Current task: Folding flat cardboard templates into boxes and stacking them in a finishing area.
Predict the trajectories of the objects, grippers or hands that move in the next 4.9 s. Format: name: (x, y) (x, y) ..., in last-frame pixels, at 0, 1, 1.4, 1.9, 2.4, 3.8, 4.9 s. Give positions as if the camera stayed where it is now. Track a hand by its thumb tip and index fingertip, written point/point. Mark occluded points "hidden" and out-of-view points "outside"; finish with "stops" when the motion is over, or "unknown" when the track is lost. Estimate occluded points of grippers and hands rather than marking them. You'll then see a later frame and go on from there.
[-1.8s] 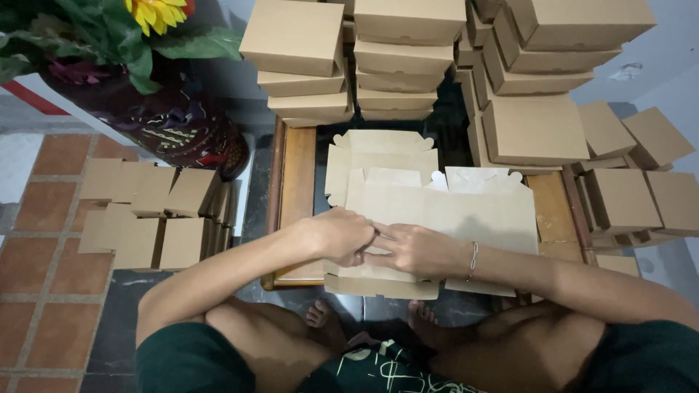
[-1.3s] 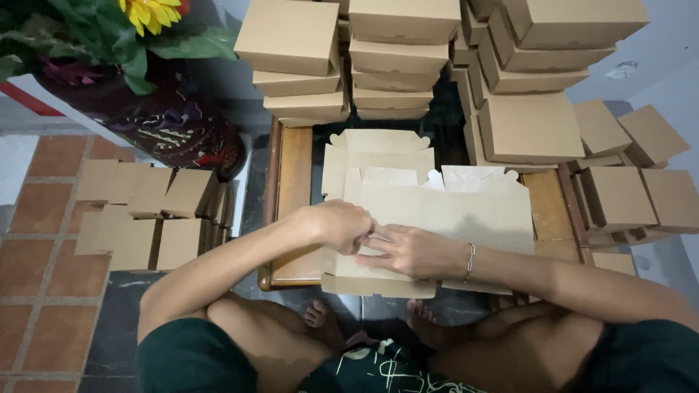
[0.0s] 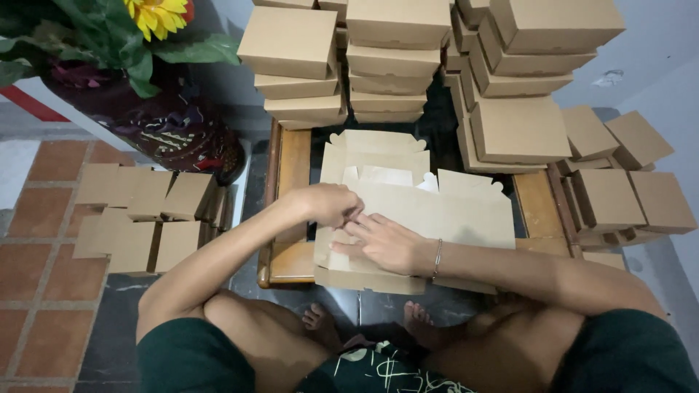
left hand: (336, 220)/(346, 223) (347, 220)/(370, 186) (345, 219)/(374, 171) (363, 191)/(356, 182) (360, 175)/(347, 178) (374, 237)/(354, 238) (352, 246)/(353, 236)
right hand: (357, 245)/(339, 246) (375, 247)/(364, 253) (379, 272)/(385, 256) (383, 277)/(371, 253) (384, 276)/(372, 253) (390, 258)/(389, 250) (402, 250)/(415, 243)

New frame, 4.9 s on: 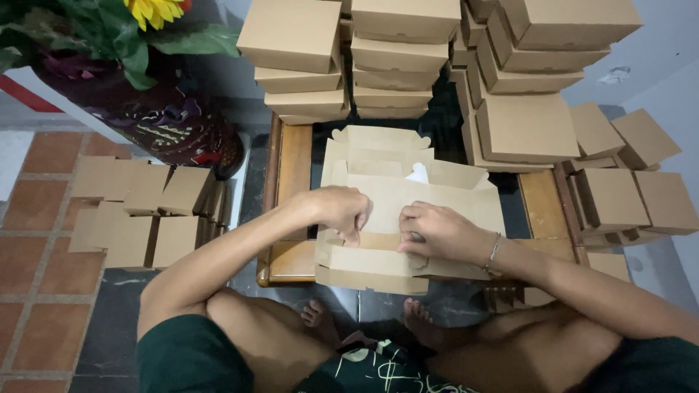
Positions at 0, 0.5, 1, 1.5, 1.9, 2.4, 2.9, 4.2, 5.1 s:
flat cardboard box template: (415, 216) (418, 217) (416, 217) (415, 217) (415, 216) (413, 216) (415, 217) (391, 208) (387, 208)
left hand: (353, 244)/(354, 233) (359, 242)/(355, 225) (360, 231)/(351, 219) (361, 229)/(353, 219) (366, 224)/(351, 218) (376, 239)/(356, 223) (375, 250)/(369, 233) (347, 244)/(348, 241) (375, 238)/(365, 236)
right hand: (402, 249)/(416, 242) (394, 257)/(412, 239) (365, 253)/(382, 235) (346, 252)/(372, 227) (365, 253)/(386, 225) (383, 254)/(412, 229) (386, 257)/(406, 227) (386, 250)/(393, 245) (390, 241)/(405, 236)

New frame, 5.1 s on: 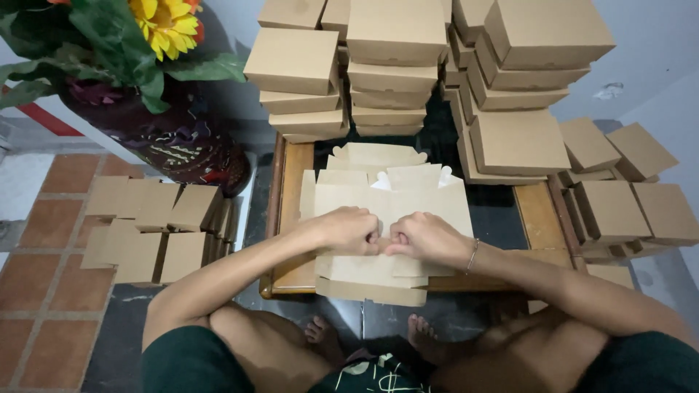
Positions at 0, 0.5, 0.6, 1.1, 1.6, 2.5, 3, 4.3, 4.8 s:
flat cardboard box template: (386, 221) (386, 221) (386, 221) (386, 221) (386, 222) (382, 221) (384, 221) (382, 216) (368, 213)
left hand: (375, 250)/(365, 248) (373, 247)/(368, 246) (373, 248)/(368, 246) (375, 251)/(370, 247) (376, 264)/(365, 257) (365, 265)/(362, 256) (366, 265)/(364, 255) (389, 249)/(384, 240) (380, 242)/(376, 240)
right hand: (389, 253)/(405, 248) (396, 253)/(410, 245) (396, 252)/(412, 246) (399, 253)/(414, 245) (399, 253)/(412, 245) (377, 254)/(400, 248) (376, 257)/(400, 243) (404, 263)/(414, 235) (407, 272)/(402, 234)

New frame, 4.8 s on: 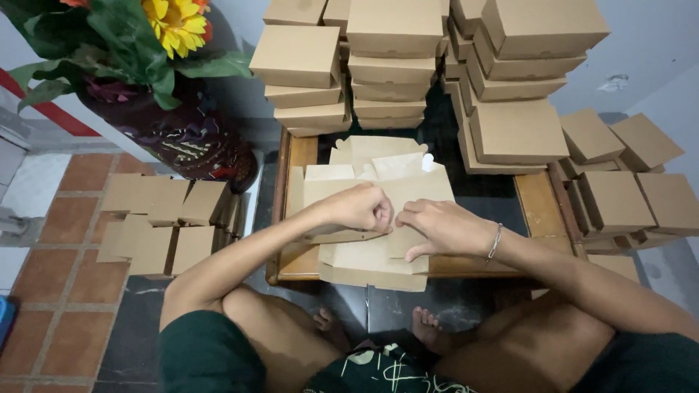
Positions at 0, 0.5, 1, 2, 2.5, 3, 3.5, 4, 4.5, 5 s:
flat cardboard box template: (371, 205) (356, 204) stops
left hand: (383, 233)/(380, 231) (367, 235)/(365, 230) (379, 253)/(375, 234) (380, 231)/(374, 230) (380, 229)/(381, 225) (380, 228)/(376, 222) (381, 226)/(371, 214) (388, 225)/(372, 210) (378, 214)/(371, 205) (379, 215)/(371, 205)
right hand: (409, 262)/(405, 226) (409, 260)/(402, 227) (406, 253)/(406, 235) (412, 229)/(421, 237) (412, 237)/(424, 229) (419, 234)/(417, 220) (416, 236)/(416, 215) (401, 243)/(413, 213) (379, 240)/(391, 213) (371, 239)/(389, 216)

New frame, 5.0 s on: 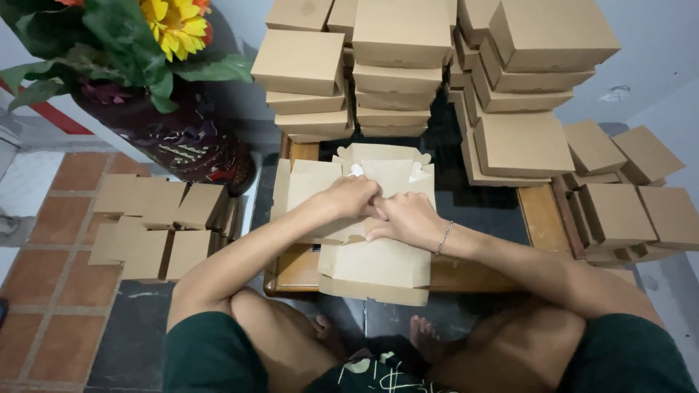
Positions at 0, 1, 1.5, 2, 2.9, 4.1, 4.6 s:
flat cardboard box template: (354, 203) (350, 200) (351, 201) (350, 202) (342, 199) stops
left hand: (379, 218)/(370, 207) (382, 211)/(375, 206) (412, 234)/(406, 227) (406, 238)/(412, 220) (392, 235)/(405, 222) (403, 246)/(408, 238) (406, 249)/(413, 241)
right hand: (370, 242)/(388, 219) (410, 236)/(433, 217) (411, 233)/(425, 222) (423, 243)/(433, 237) (414, 255)/(416, 245) (425, 246)/(441, 241) (421, 244)/(434, 239)

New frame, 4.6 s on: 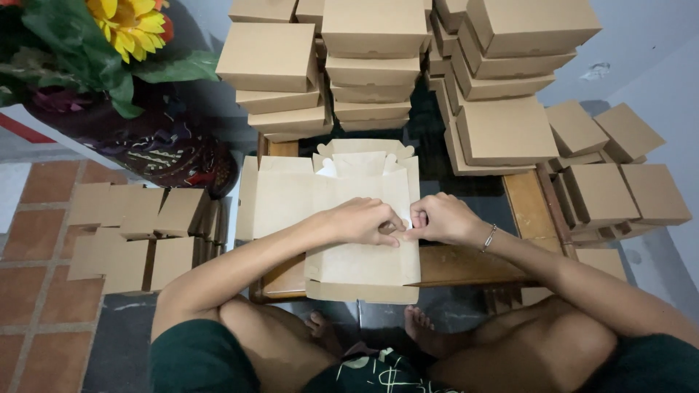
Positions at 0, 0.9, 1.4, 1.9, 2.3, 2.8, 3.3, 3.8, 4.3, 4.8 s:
flat cardboard box template: (324, 201) (322, 199) (324, 197) (332, 191) (365, 168) (398, 205) (462, 186) (446, 230) (420, 224) (424, 225)
left hand: (394, 245)/(401, 236) (380, 243)/(388, 225) (356, 237)/(368, 220) (354, 209)/(345, 205) (388, 184)/(373, 184) (392, 217)/(422, 204) (395, 214)/(431, 209) (381, 241)/(375, 240) (379, 256)/(372, 257) (364, 273)/(362, 262)
right hand: (409, 239)/(422, 232) (399, 233)/(412, 222) (412, 233)/(431, 219) (422, 215)/(439, 206) (396, 262)/(377, 191) (426, 180)/(416, 152) (488, 152)/(487, 139) (439, 169)/(441, 155) (409, 260)/(417, 252) (406, 264)/(408, 255)

